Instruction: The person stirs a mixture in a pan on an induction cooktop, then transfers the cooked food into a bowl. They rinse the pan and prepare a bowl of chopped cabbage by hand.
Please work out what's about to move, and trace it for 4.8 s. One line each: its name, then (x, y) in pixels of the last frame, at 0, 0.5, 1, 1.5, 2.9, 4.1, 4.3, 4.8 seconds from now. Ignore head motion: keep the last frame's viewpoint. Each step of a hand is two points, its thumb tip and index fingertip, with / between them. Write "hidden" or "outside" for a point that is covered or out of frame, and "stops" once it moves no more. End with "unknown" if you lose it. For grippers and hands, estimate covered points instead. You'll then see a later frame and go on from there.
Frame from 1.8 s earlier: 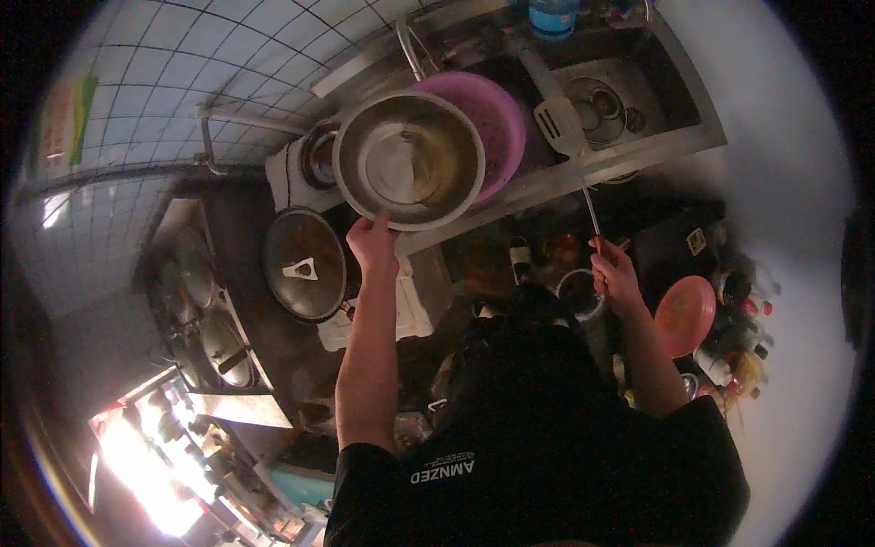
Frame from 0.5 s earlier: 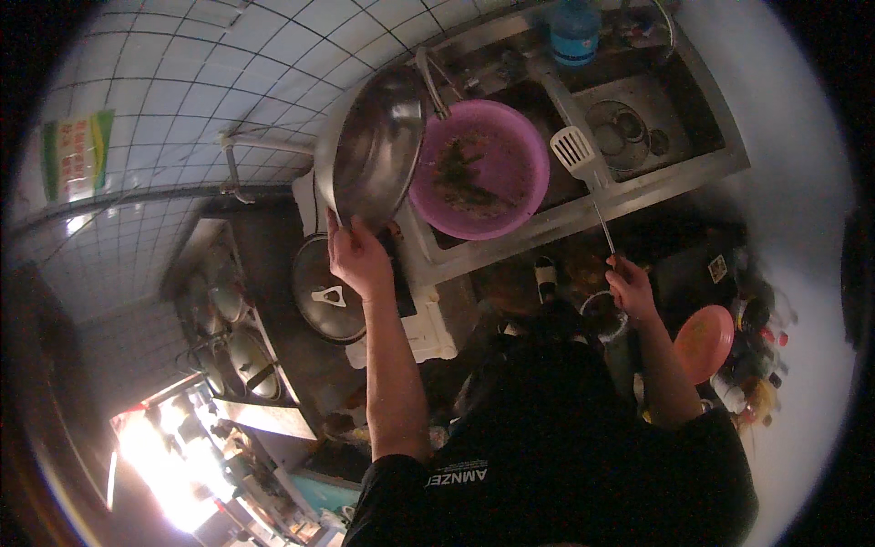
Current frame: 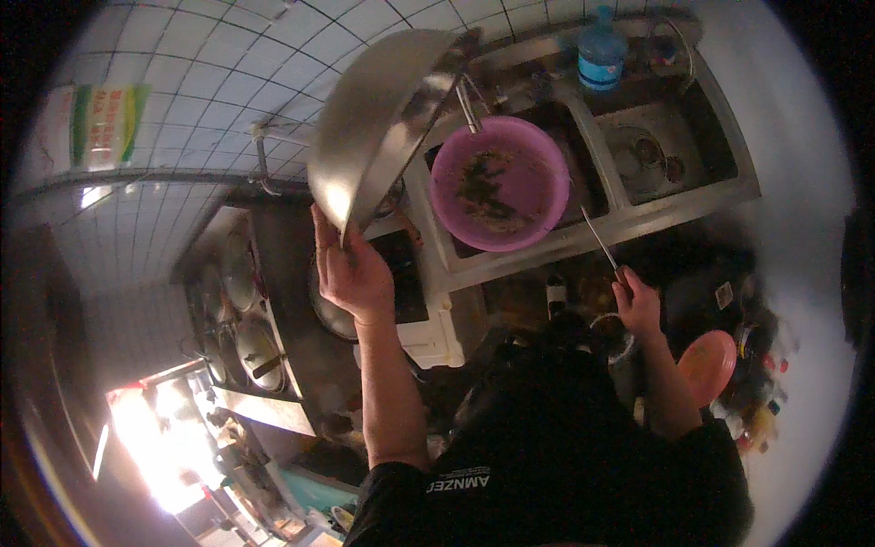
empty steel basin: (383, 123) (411, 110) (447, 113) (391, 246) (414, 495) (407, 508) (425, 517) (491, 534)
slotted metal spatula: (591, 226) (585, 216) (596, 199) (565, 184) (297, 467) (277, 453) (277, 453) hidden
left hand: (349, 225)/(351, 233) (358, 215)/(360, 217) (434, 197)/(440, 204) (389, 323)/(397, 318) (447, 514)/(448, 511) (430, 515)/(430, 514) (450, 519)/(449, 517) (521, 534)/(521, 525)
right hand: (616, 286)/(625, 267) (616, 275)/(620, 259) (629, 258)/(629, 245) (619, 234)/(616, 228) (322, 434)/(328, 432) (309, 439)/(307, 436) (373, 488)/(375, 486) (464, 518)/(465, 513)

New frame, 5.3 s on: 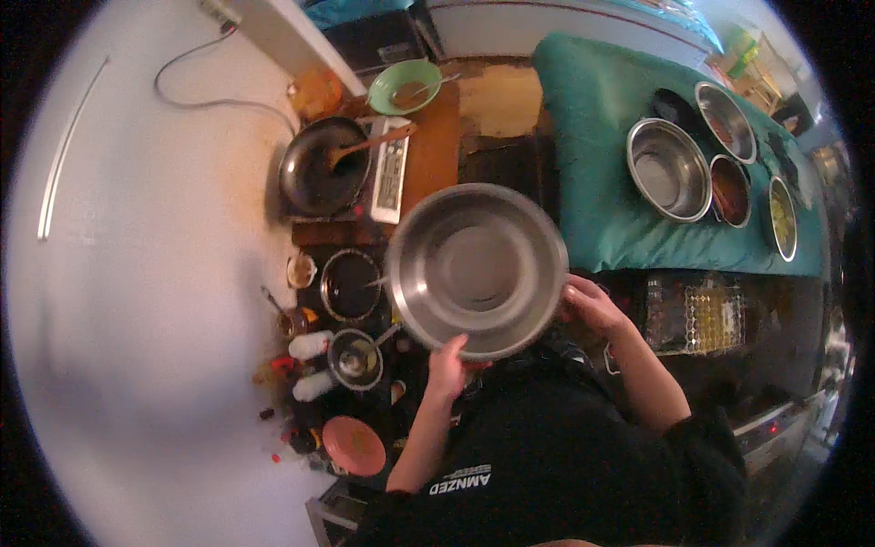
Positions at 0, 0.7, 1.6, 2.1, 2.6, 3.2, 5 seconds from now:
empty steel basin: (476, 271) (429, 39) (505, 54) (564, 80) (604, 64) (615, 64) (621, 52)
left hand: (458, 334)/(468, 326) (431, 131)/(443, 135) (501, 107)/(500, 116) outside outside outside/(193, 0) (462, 60)/(465, 68)
right hand: (563, 288)/(549, 282) (553, 127)/(552, 134) (567, 123)/(558, 130) (591, 130)/(585, 134) (618, 100)/(609, 100) (626, 99)/(616, 98) (627, 95)/(623, 96)

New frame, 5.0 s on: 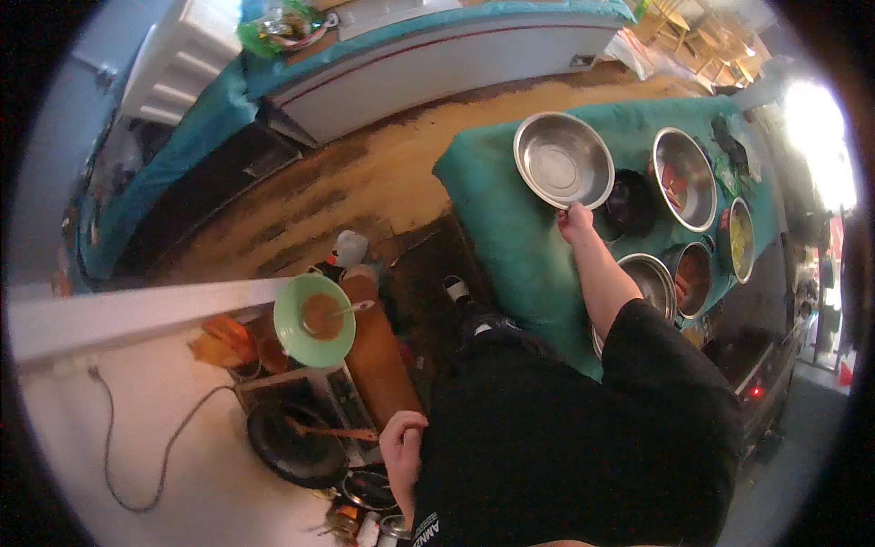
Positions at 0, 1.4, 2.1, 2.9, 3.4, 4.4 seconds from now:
empty steel basin: (563, 161) (583, 153) stops
left hand: (418, 426)/(422, 424) (364, 279)/(377, 284) (321, 113)/(337, 124) (389, 40)/(394, 54) (478, 52)/(469, 61) (597, 24)/(586, 27)
right hand: (570, 199)/(565, 202) (430, 182)/(429, 181) (440, 111)/(443, 115) (464, 143)/(462, 148) (489, 124)/(488, 132) (677, 108)/(688, 126)

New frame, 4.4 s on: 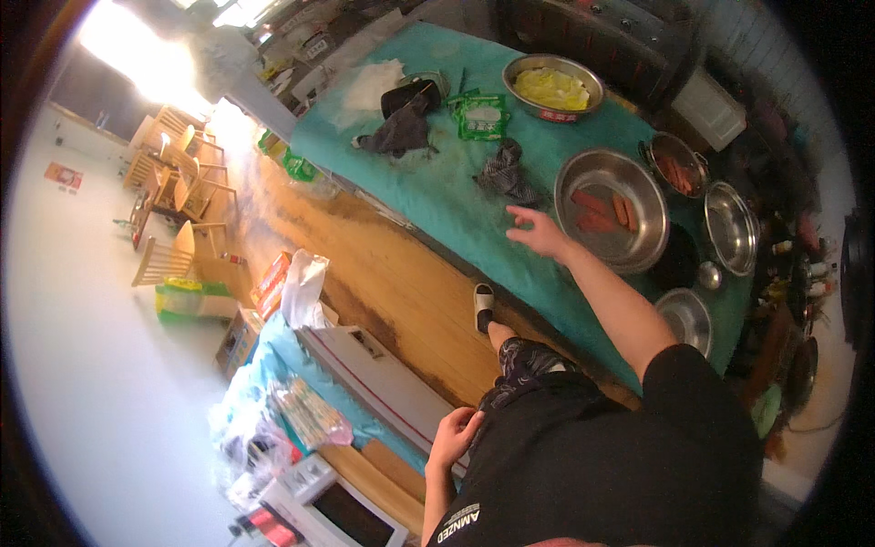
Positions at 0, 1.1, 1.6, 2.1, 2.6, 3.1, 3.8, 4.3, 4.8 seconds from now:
steel basin of chopped cabbage: (552, 88) (552, 91) (537, 108) (566, 234) (653, 390) (706, 460) (749, 428) (766, 399) (781, 373)
left hand: (480, 413)/(478, 417) (429, 254)/(425, 265) (454, 143)/(471, 161) (474, 237)/(490, 236) (589, 376)/(595, 366) (665, 443)/(665, 439) (714, 435)/(712, 424) (734, 424)/(729, 413) (754, 397)/(750, 386)
right hand: (510, 235)/(512, 207) (554, 128)/(552, 132) (541, 168)/(542, 168) (529, 308)/(528, 300) (630, 472)/(653, 485) (680, 453)/(715, 429) (750, 428)/(766, 403) (752, 402)/(750, 391) (779, 377)/(792, 343)

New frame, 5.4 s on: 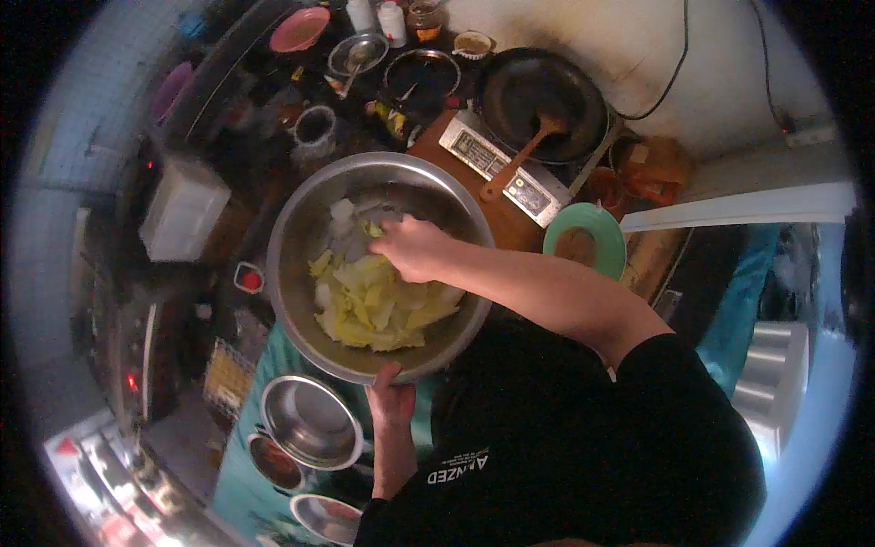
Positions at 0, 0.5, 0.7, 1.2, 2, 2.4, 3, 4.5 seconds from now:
steel basin of chopped cabbage: (381, 268) (360, 205) (363, 184) (362, 138) (350, 105) (353, 98) stops
handful of cabbage leaves: hidden (364, 188) (358, 145) (365, 120) (375, 90) (354, 58) (350, 72) hidden
left hand: (395, 367)/(384, 345) (342, 301)/(341, 283) (341, 281)/(342, 262) (321, 218)/(332, 208) (289, 166)/(305, 156) (287, 159)/(301, 152) (285, 157)/(300, 154) (293, 158)/(307, 147)
right hand: (400, 270)/(379, 254) (383, 185)/(364, 175) (380, 144)/(358, 130) (374, 162)/(341, 107) (373, 91)/(371, 78) (347, 72)/(354, 60) (354, 85)/(355, 70) (355, 104)/(343, 80)

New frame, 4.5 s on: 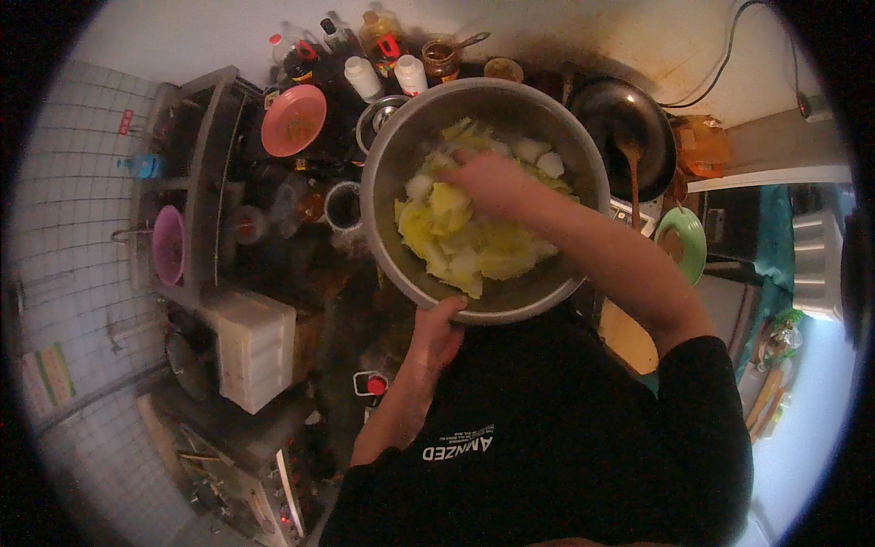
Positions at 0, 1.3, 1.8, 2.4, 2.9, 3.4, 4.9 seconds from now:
steel basin of chopped cabbage: (484, 201) (472, 196) (479, 192) (486, 192) (497, 191) (491, 192) (557, 202)
handful of cabbage leaves: hidden (471, 174) (490, 130) (516, 124) (546, 133) (529, 155) hidden
left hand: (461, 298)/(448, 270) (454, 293)/(439, 266) (458, 289)/(446, 262) (463, 288)/(451, 261) (472, 286)/(463, 262) (463, 292)/(451, 264) (454, 244)/(462, 229)
right hand: (483, 208)/(448, 180) (499, 197)/(474, 176) (515, 166)/(489, 142) (537, 168)/(511, 143) (553, 175)/(532, 152) (538, 195)/(517, 169) (665, 297)/(670, 287)

